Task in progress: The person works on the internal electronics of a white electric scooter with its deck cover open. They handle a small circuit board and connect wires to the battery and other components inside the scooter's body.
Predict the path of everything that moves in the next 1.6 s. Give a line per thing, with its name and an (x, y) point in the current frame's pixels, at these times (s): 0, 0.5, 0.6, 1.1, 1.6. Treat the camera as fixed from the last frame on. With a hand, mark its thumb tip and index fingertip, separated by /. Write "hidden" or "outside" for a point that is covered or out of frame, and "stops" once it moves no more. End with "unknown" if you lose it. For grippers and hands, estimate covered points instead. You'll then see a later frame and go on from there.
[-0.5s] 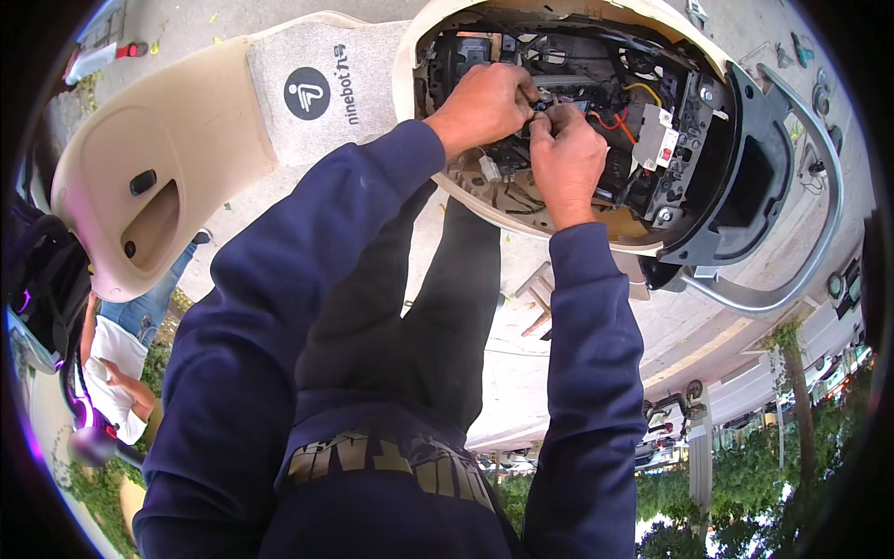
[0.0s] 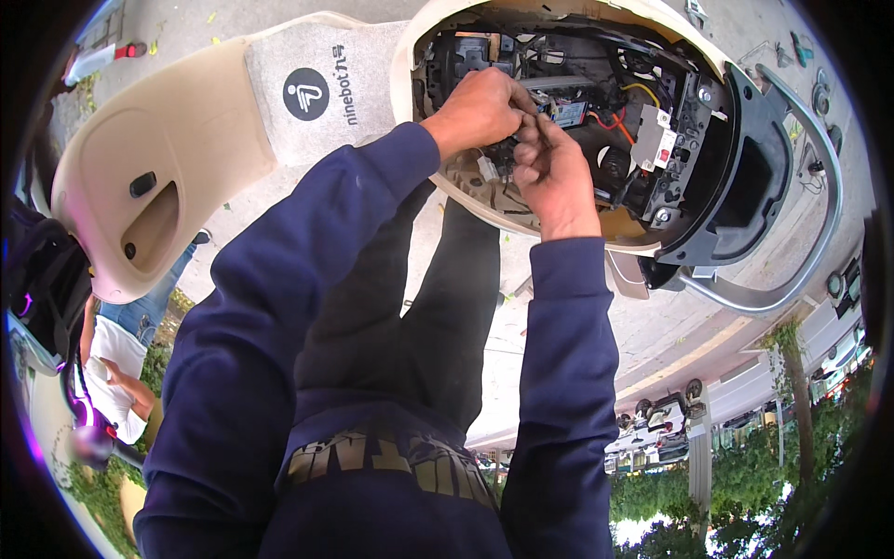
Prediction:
right hand: (541, 121)/(533, 122) (545, 135)/(550, 135) (542, 128)/(546, 129) (547, 131)/(557, 127) (544, 132)/(539, 134)

